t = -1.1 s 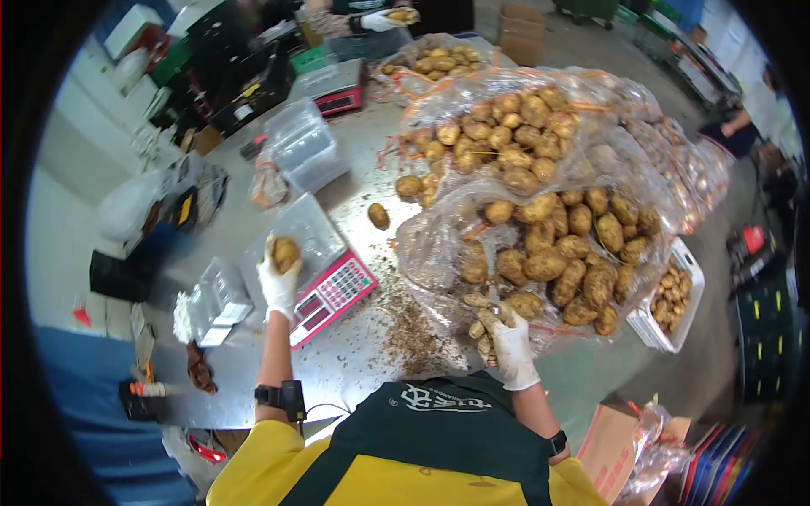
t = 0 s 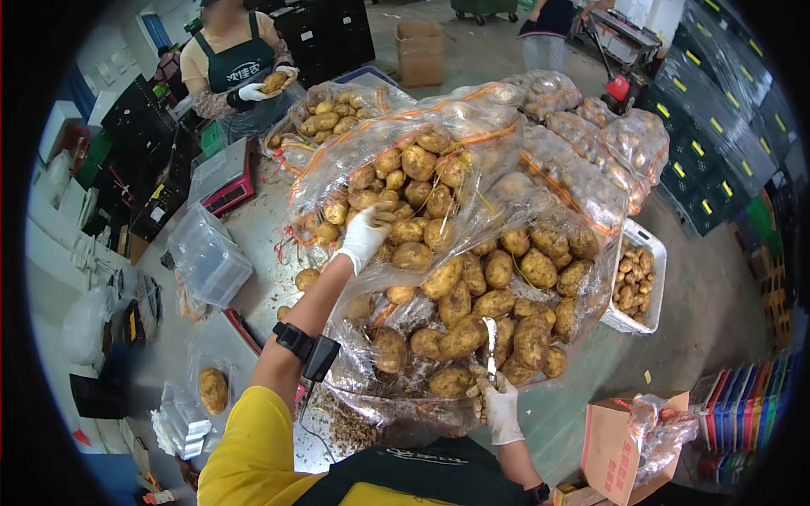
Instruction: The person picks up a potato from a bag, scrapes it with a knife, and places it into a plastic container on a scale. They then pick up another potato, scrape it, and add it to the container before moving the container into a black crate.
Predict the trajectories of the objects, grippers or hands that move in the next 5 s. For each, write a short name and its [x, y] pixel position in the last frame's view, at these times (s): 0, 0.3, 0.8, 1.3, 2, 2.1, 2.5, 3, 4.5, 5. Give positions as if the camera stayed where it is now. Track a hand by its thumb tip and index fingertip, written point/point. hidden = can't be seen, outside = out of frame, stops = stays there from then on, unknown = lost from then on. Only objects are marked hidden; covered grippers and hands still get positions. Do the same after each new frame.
round potato: [439, 234] [439, 234] [429, 225] [319, 267] [444, 353] [451, 358] [447, 358] [429, 338] [410, 324] [360, 350]
small knife: [490, 347] [483, 331] [485, 330] [467, 339] [485, 330] [484, 322] [492, 327] [444, 356] [487, 335] [517, 341]
left hand: [388, 228]/[389, 207] [406, 240]/[417, 214] [439, 248]/[436, 208] [283, 260]/[322, 247] [456, 379]/[459, 343] [459, 384]/[466, 351] [462, 382]/[467, 353] [447, 363]/[438, 337] [394, 338]/[425, 335] [339, 353]/[357, 345]
right hand: [481, 378]/[477, 370] [475, 357]/[470, 352] [477, 357]/[476, 351] [464, 370]/[462, 360] [459, 376]/[478, 344] [460, 368]/[477, 343] [468, 368]/[480, 346] [465, 377]/[480, 351] [467, 360]/[463, 347] [498, 363]/[484, 360]

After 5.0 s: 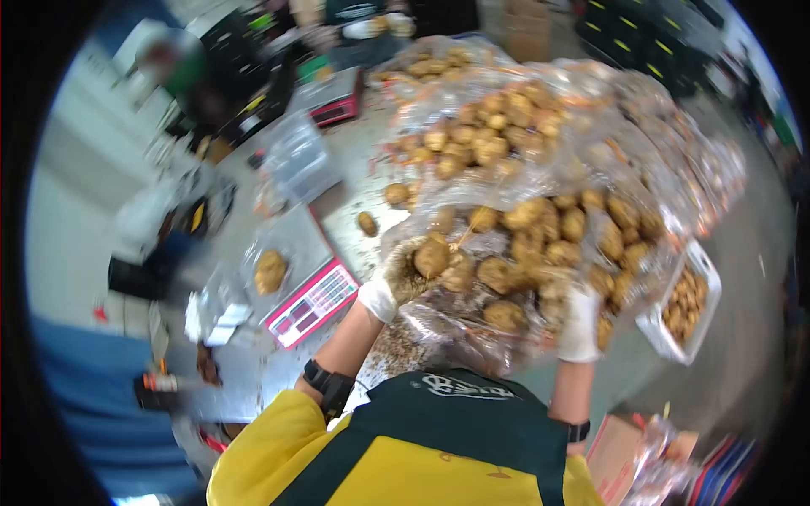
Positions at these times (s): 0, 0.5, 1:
round potato: [432, 258] [280, 247] [297, 256]
small knife: [585, 262] [591, 270] [556, 265]
left hand: [421, 238]/[438, 238] [275, 246]/[266, 235] [227, 260]/[229, 266]
right hand: [564, 279]/[551, 274] [615, 279]/[606, 281] [550, 283]/[546, 270]

